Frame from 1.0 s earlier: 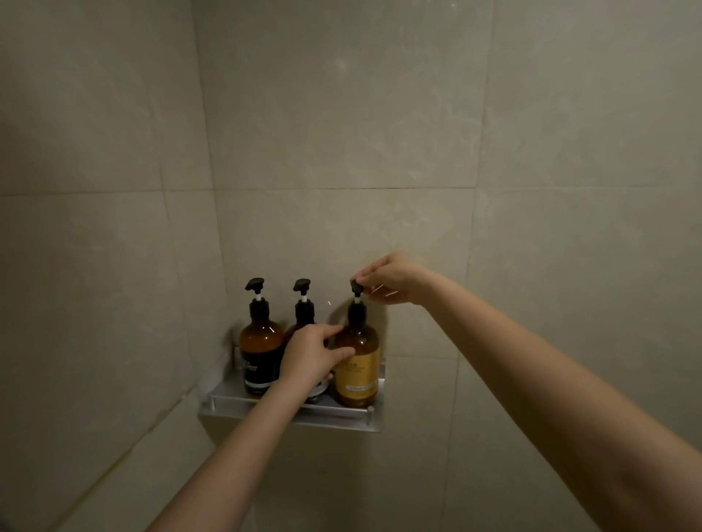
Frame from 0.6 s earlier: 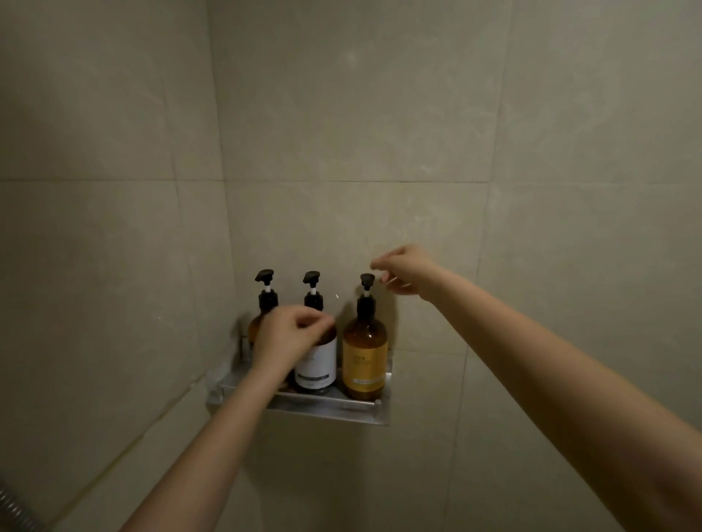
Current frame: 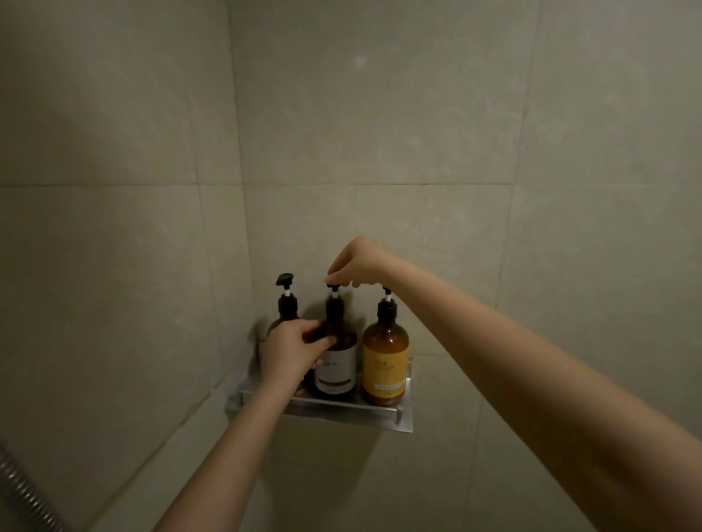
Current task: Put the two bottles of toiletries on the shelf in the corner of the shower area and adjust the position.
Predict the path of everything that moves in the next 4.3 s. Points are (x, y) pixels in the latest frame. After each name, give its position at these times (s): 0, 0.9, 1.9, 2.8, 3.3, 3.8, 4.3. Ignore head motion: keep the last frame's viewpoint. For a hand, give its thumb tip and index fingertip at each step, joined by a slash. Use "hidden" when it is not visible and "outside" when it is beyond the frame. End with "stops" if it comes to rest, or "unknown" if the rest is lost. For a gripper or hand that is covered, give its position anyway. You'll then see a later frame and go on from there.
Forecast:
left hand: (332, 338)/(321, 319) (288, 332)/(277, 318) (291, 346)/(273, 317) (293, 343)/(278, 313) (285, 335)/(277, 314) stops
right hand: (325, 277)/(330, 274) (274, 275)/(281, 276) (424, 326)/(427, 311) (380, 374)/(394, 343) stops

